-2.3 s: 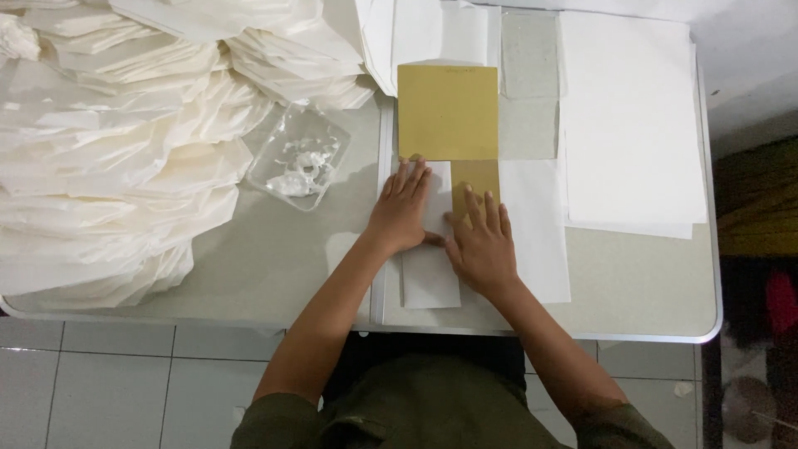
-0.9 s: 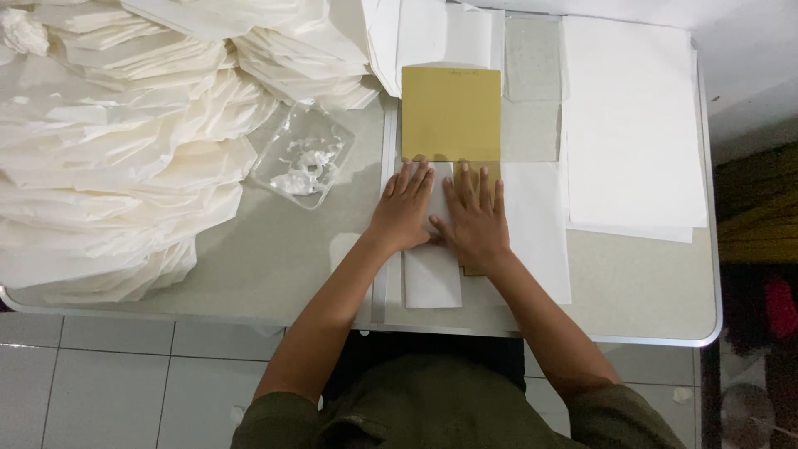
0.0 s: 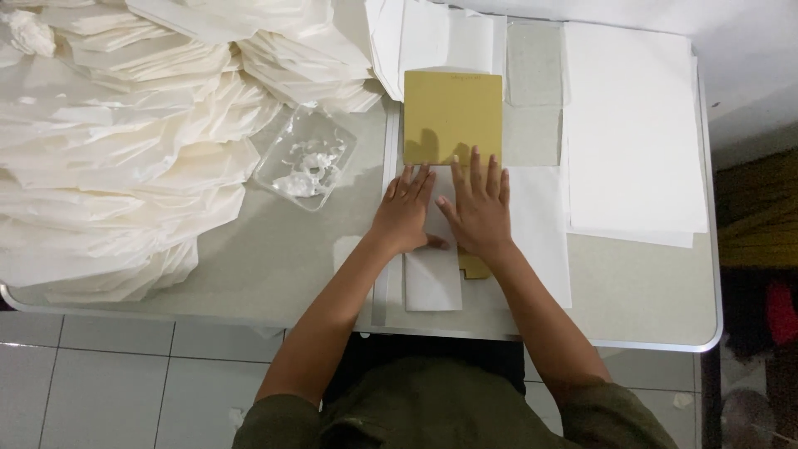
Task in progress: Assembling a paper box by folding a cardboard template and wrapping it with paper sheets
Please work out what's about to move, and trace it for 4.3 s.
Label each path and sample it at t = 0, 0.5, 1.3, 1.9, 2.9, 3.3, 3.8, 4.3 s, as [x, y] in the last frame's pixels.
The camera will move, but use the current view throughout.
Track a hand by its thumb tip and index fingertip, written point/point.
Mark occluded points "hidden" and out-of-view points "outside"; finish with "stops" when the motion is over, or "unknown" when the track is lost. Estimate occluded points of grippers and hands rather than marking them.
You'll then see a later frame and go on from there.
left hand: [443, 248]/[432, 176] [435, 241]/[432, 175] [445, 249]/[433, 171] [442, 246]/[432, 170] [399, 205]/[374, 149] [433, 199]/[438, 168] [429, 207]/[440, 167] [441, 232]/[434, 176]
right hand: [438, 199]/[454, 161] [429, 213]/[446, 178] [437, 196]/[451, 161] [436, 204]/[449, 171] [318, 232]/[316, 174] [284, 240]/[282, 182] [284, 235]/[284, 181] [403, 208]/[411, 164]

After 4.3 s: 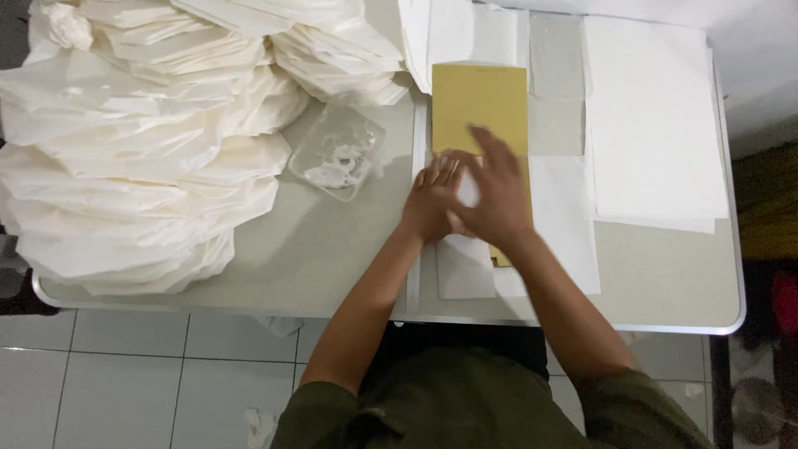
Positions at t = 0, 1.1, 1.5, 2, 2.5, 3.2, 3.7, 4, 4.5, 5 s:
right hand: [437, 197]/[446, 154] [485, 278]/[484, 257] [485, 286]/[488, 262] [477, 304]/[485, 273] [465, 300]/[481, 260] [463, 309]/[481, 273] [463, 305]/[482, 267] [463, 294]/[484, 253] [468, 301]/[485, 278] [465, 306]/[483, 272]

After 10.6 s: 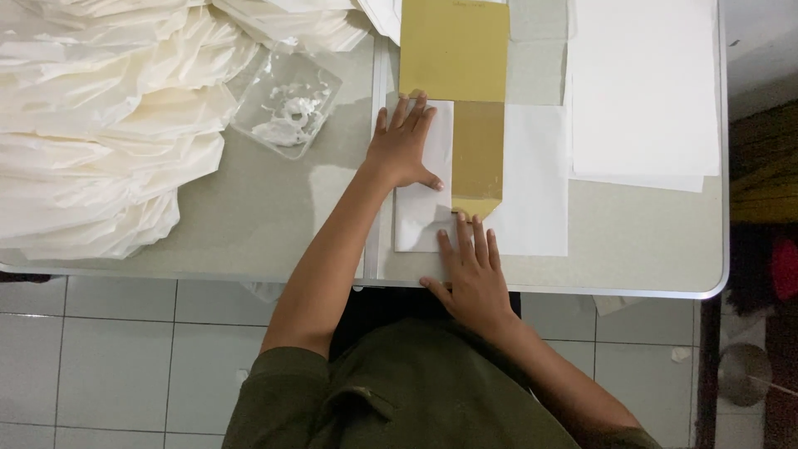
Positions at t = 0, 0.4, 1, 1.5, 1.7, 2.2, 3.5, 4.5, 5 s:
left hand: [442, 188]/[433, 112] [442, 189]/[432, 111] [441, 188]/[432, 112] [442, 188]/[432, 112] [442, 189]/[433, 111] [422, 152]/[432, 109] [445, 188]/[435, 110] stops
right hand: [420, 278]/[440, 231] [421, 261]/[446, 214] [426, 276]/[446, 246] [421, 288]/[439, 234] [432, 295]/[446, 247] [294, 185]/[296, 124] [445, 261]/[455, 224] [430, 263]/[444, 229] [432, 274]/[445, 249]

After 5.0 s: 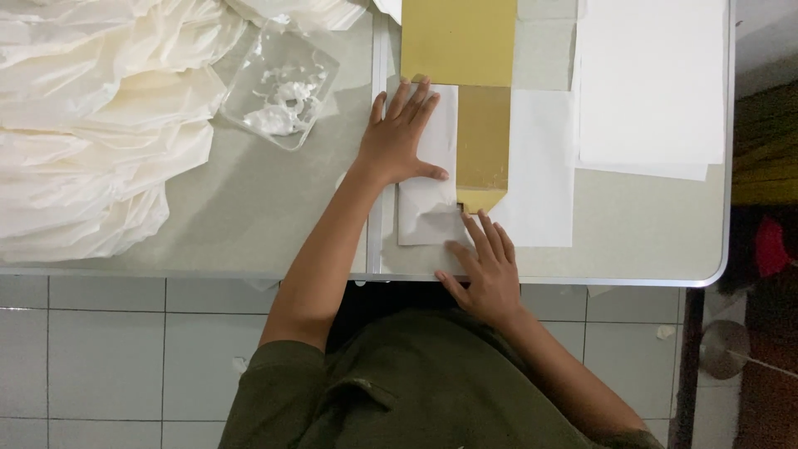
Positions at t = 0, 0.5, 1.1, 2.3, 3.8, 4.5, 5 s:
white paper wrapping sheet: [486, 166] [486, 166] [486, 166] [486, 166] [486, 168] [462, 165] [453, 165]
left hand: [447, 177]/[436, 94] [448, 176]/[437, 93] [449, 178]/[437, 98] [448, 178]/[436, 97] [447, 178]/[434, 97] [443, 175]/[422, 142] [443, 173]/[422, 142]
right hand: [436, 269]/[449, 242] [438, 251]/[458, 214] [417, 258]/[449, 205] [425, 267]/[450, 225] [548, 174]/[624, 129] [491, 164]/[520, 84] [451, 165]/[468, 104]

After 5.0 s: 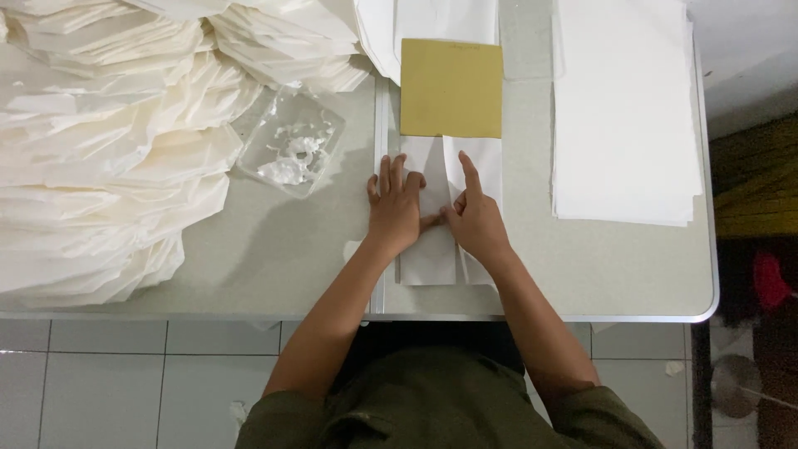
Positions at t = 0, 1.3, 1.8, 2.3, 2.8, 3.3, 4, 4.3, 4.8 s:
left hand: [442, 218]/[422, 190] [442, 211]/[424, 191] [442, 208]/[425, 190] [445, 195]/[426, 190] [444, 194]/[427, 189] [444, 194]/[428, 189] [443, 194]/[428, 186] [443, 194]/[429, 179] [442, 195]/[430, 173]
right hand: [450, 211]/[463, 157] [428, 145]/[492, 82] [440, 177]/[493, 118] [443, 222]/[477, 173] [441, 259]/[470, 203] [438, 280]/[467, 212] [447, 266]/[485, 206] [486, 210]/[520, 175] [490, 134]/[520, 87]

